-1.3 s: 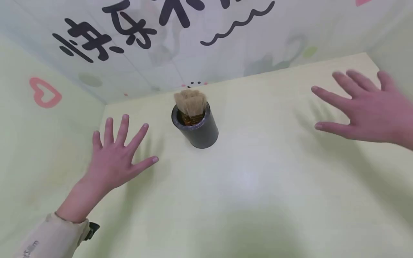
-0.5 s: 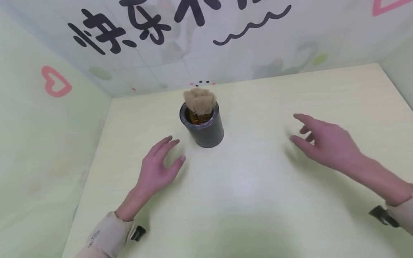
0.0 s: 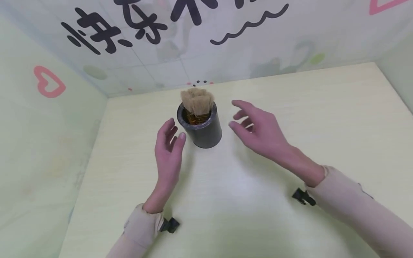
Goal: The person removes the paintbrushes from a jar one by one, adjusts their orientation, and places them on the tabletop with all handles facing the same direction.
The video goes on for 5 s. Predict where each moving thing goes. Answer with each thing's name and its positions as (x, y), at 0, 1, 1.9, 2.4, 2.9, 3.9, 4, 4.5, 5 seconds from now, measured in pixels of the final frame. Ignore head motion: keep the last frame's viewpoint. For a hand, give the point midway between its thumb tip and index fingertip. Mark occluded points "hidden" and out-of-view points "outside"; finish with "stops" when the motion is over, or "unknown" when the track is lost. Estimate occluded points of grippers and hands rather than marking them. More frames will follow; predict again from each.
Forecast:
wide orange-handled paintbrush: hidden hidden (201, 117) (205, 114) (209, 103) (244, 91) (245, 101) (238, 134) (235, 141)
left hand: (173, 127) (179, 120) (182, 119) stops
right hand: (225, 115) (194, 103) (196, 102) (202, 97) (212, 80) (252, 58) (247, 68) (234, 107) (231, 114)

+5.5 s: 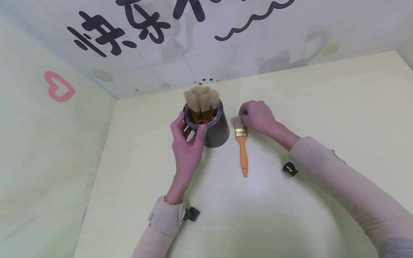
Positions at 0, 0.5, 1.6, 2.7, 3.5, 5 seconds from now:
narrow orange-handled paintbrush: hidden hidden hidden (210, 114) (210, 91) (251, 127)
right hand: (235, 117) (232, 115) (213, 96) (204, 92) (214, 63) (247, 100)

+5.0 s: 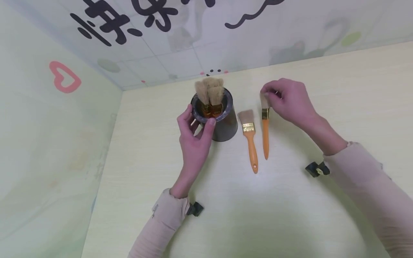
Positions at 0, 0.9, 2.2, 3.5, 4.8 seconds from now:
narrow orange-handled paintbrush: (265, 123) (263, 137) stops
right hand: (258, 94) (255, 109) (247, 102) (208, 93) (219, 86)

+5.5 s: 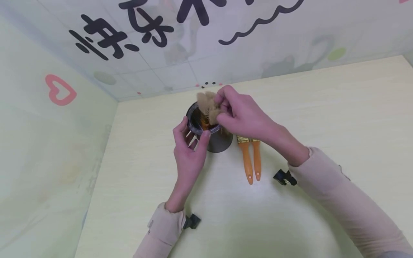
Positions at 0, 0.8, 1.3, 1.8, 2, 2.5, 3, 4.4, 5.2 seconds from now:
wide orange-handled paintbrush: hidden (205, 123) (204, 122) (201, 121) (198, 115) (203, 110) (218, 88) (272, 146) (269, 147)
right hand: (214, 110) (193, 101) (196, 99) (194, 98) (193, 92) (202, 80) (231, 49) (268, 116) (263, 117)

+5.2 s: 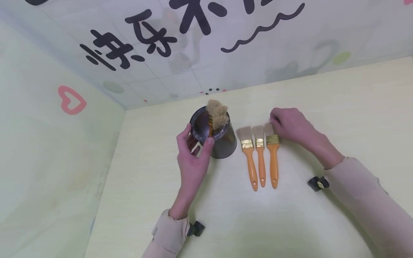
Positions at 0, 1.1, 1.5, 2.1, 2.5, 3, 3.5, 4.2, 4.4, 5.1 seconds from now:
right hand: (266, 122) (248, 110) (211, 116) (208, 115) (209, 112) (213, 108) (210, 114) (210, 114) (209, 113) (215, 102)

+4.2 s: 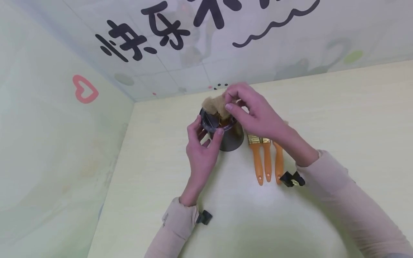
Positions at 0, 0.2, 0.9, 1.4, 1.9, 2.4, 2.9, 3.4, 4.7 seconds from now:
narrow orange-handled paintbrush: (225, 120) (225, 122) (227, 118) (227, 104) (246, 84) (274, 112) (288, 135) (292, 142) (295, 147)
right hand: (221, 108) (221, 107) (227, 96) (233, 78) (261, 50) (275, 79) (282, 103) (291, 115) (263, 104)

